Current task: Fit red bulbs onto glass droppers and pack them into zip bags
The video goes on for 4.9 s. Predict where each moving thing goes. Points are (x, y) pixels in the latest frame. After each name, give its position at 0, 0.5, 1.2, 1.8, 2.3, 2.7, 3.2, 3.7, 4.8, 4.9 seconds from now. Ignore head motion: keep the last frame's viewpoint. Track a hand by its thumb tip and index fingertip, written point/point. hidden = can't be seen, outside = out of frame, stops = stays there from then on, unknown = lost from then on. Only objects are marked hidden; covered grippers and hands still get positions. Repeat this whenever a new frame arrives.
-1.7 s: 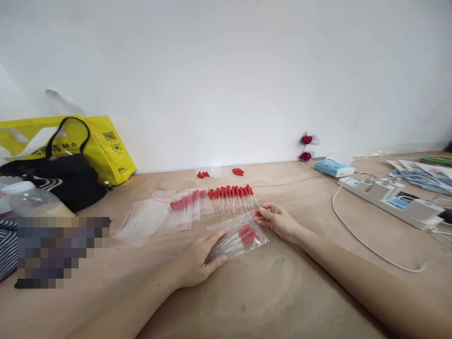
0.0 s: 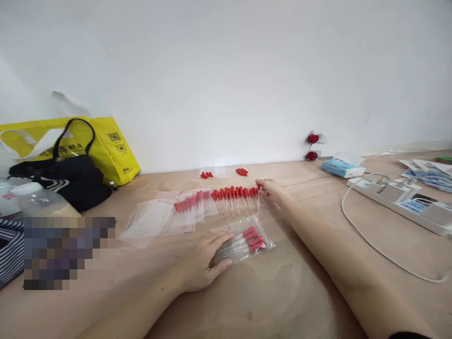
clear zip bag of droppers: (243, 241) (243, 242) (241, 242) (242, 241) (233, 249) (225, 272) (220, 272) (225, 276) (169, 225) (169, 225)
glass dropper with red bulb: (259, 197) (278, 211) (244, 233) (239, 233) hidden hidden hidden hidden hidden hidden
left hand: (230, 262)/(235, 237) (229, 261)/(234, 236) (230, 261)/(235, 233) (229, 261)/(235, 235) (228, 239)/(229, 225) (231, 246)/(229, 225) (231, 245)/(232, 225) (230, 240)/(229, 230) unknown
right hand: (255, 180)/(257, 184) (289, 195)/(290, 202) (254, 221)/(257, 217) (257, 218)/(261, 227) (247, 238)/(252, 232) (241, 241)/(241, 223) (238, 245)/(245, 244) (242, 233)/(247, 229) (243, 236)/(245, 230) (243, 237)/(245, 231)

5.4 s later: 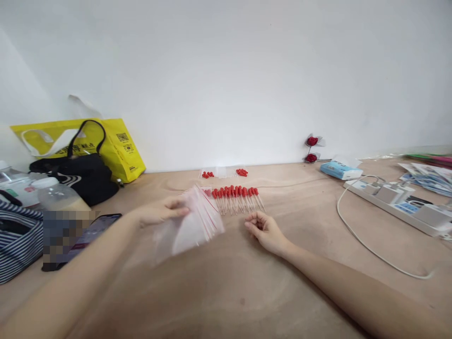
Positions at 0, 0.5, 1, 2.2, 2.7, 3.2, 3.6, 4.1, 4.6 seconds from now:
stack of empty zip bags: (189, 226) (234, 249) (244, 250) (279, 205) stops
clear zip bag with red seal: hidden hidden (234, 255) (225, 244) (224, 246) (224, 245) (223, 245) (224, 245) (228, 245)
glass dropper with red bulb: (259, 199) (259, 199) (259, 199) (259, 199) (257, 196) (255, 217) (248, 226) (235, 239) (231, 242)
left hand: (191, 212)/(192, 208) (237, 222)/(230, 225) (238, 244)/(228, 233) (234, 263)/(236, 233) (232, 263)/(237, 236) unknown
right hand: (243, 224)/(247, 223) (246, 231)/(249, 221) (249, 230)/(250, 220) (263, 190)/(263, 186) (254, 195)/(254, 191) (259, 208)/(263, 201) (253, 217)/(255, 212) (242, 242)/(245, 239) (238, 243)/(237, 246)

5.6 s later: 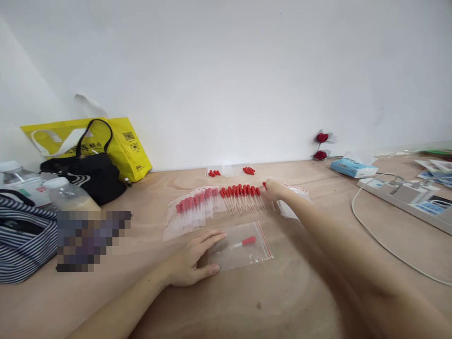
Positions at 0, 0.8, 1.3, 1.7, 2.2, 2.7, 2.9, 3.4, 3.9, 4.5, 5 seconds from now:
glass dropper with red bulb: hidden (258, 231) (242, 237) stops
glass dropper with red bulb: hidden (261, 198) (261, 198) (261, 198) (274, 199) (264, 228) (256, 235) (241, 236) stops
glass dropper with red bulb: hidden hidden hidden hidden hidden (257, 198) (257, 198) (257, 198) (256, 198) (277, 209) (266, 216)

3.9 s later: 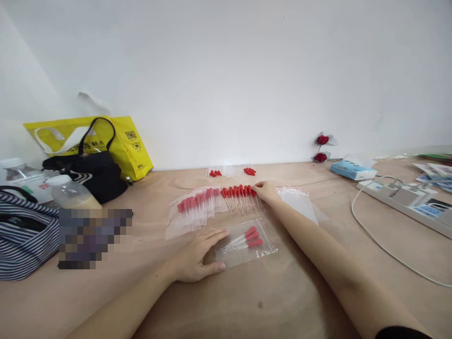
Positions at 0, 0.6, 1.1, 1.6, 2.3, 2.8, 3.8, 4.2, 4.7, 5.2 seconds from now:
glass dropper with red bulb: (257, 198) (278, 209) (267, 216) (252, 228) (241, 232) (238, 232) hidden hidden hidden hidden
glass dropper with red bulb: hidden (259, 198) (259, 198) (259, 198) (259, 198) (256, 196) (277, 224) (275, 222) (260, 236) (246, 244)
right hand: (253, 188)/(254, 189) (285, 189)/(284, 194) (277, 203)/(278, 207) (260, 218)/(263, 219) (255, 227)/(253, 227) (248, 186)/(249, 188) (288, 202)/(289, 209) (286, 204)/(287, 211) (271, 235)/(269, 230) (261, 241)/(262, 240)

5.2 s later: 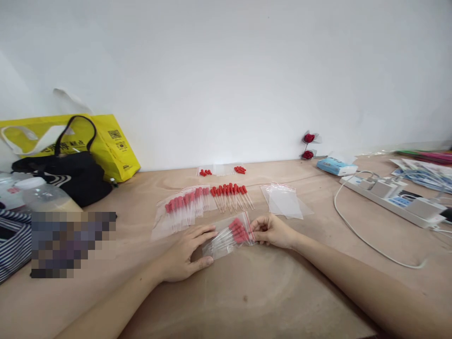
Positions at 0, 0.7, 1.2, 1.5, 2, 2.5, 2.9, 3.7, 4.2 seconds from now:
clear zip bag with red seal: (228, 236) (227, 239) (229, 237) (245, 227) (266, 193) stops
clear zip bag with red seal: hidden hidden hidden hidden hidden (289, 199) (265, 191) (230, 227) (228, 234)
left hand: (212, 259)/(219, 235) (213, 255)/(220, 235) (216, 257)/(222, 233) (208, 240)/(209, 223) (206, 238)/(206, 224) (206, 239)/(207, 224) (207, 232)/(210, 217) (231, 245)/(234, 224) (220, 244)/(226, 229)
right hand: (248, 238)/(250, 237) (248, 245)/(252, 242) (246, 233)/(253, 237) (264, 207)/(269, 210) (267, 178)/(266, 175) (292, 191)/(297, 190) (268, 190)/(271, 192) (246, 193)/(246, 190) unknown

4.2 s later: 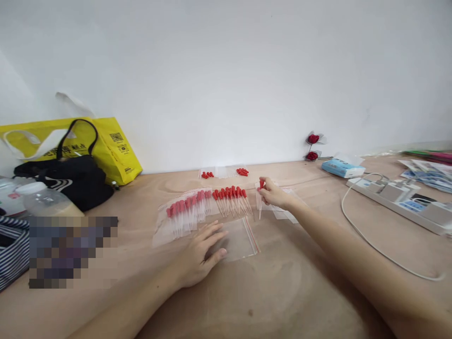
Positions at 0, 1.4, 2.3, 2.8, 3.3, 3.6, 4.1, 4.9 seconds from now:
glass dropper with red bulb: hidden (247, 232) (235, 246) stops
glass dropper with red bulb: (247, 201) (247, 201) (247, 201) (248, 198) (249, 195) (271, 206) (263, 216) (249, 226)
left hand: (223, 251)/(229, 234) (220, 260)/(226, 232) (222, 261)/(227, 235) (212, 267)/(223, 243) (212, 268)/(224, 245) (215, 268)/(226, 244) (215, 268)/(224, 240) (215, 266)/(224, 237)

